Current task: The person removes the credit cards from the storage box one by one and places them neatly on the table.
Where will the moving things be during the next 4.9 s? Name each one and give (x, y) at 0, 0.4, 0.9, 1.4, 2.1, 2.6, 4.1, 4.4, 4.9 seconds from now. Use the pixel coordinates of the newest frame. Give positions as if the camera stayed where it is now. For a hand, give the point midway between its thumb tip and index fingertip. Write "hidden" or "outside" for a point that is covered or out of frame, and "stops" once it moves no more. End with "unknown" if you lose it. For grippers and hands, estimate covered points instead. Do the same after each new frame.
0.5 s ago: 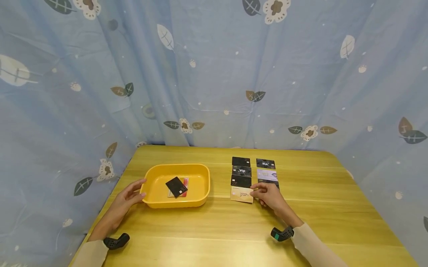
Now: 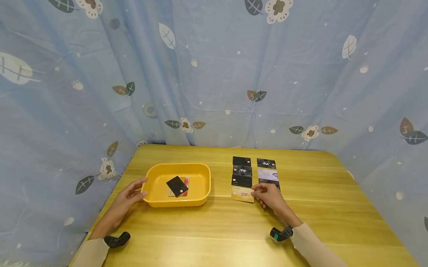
right hand: (250, 192) (250, 193) (248, 194) (248, 195) (250, 190) (240, 181) (199, 171) (190, 173) (181, 178)

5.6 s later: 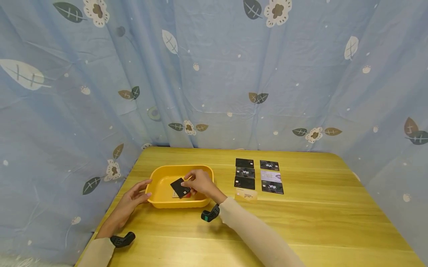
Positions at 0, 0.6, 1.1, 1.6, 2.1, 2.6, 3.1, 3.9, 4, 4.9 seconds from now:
right hand: (181, 183) (184, 188) (183, 189) (181, 187) (184, 184) (184, 186) (184, 181) (183, 177) (182, 177) (185, 174)

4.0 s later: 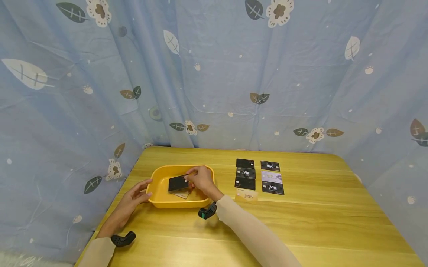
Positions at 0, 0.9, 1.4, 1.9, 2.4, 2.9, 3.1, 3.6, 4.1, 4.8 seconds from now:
plain black credit card: (179, 183) (180, 180) (185, 179) (190, 177) (197, 176) (204, 176) (207, 176) (218, 176) (228, 177) (251, 183)
right hand: (183, 177) (185, 174) (190, 172) (196, 171) (202, 171) (210, 170) (213, 170) (225, 171) (236, 173) (258, 180)

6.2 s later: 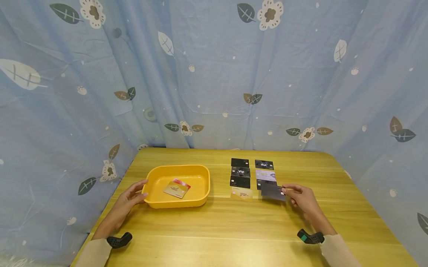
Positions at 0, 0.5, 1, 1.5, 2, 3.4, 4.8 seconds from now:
right hand: (282, 188) (281, 191) (280, 194) (278, 194) (278, 194) (273, 183) (237, 170)

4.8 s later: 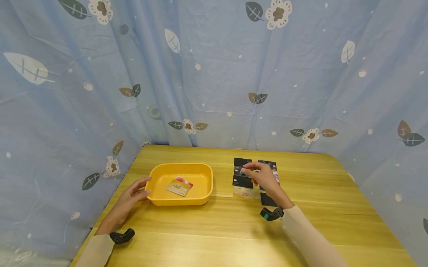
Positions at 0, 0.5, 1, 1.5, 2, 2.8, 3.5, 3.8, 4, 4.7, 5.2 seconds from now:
right hand: (241, 170) (224, 167) (208, 167) (195, 171) (187, 178) (182, 182) (183, 189) (183, 190) (183, 190) (183, 185) (182, 177)

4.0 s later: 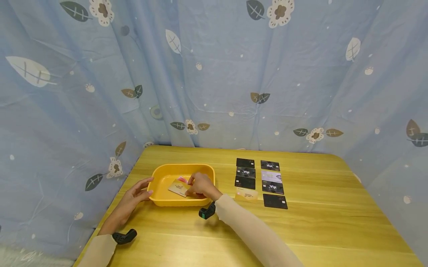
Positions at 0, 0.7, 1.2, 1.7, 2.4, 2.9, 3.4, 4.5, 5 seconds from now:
gold credit card: (180, 188) (180, 186) (181, 183) (179, 183) (181, 180) (186, 178) (193, 177) (214, 177) (223, 180)
right hand: (184, 190) (185, 186) (184, 178) (183, 177) (186, 173) (191, 171) (198, 171) (221, 172) (230, 175)

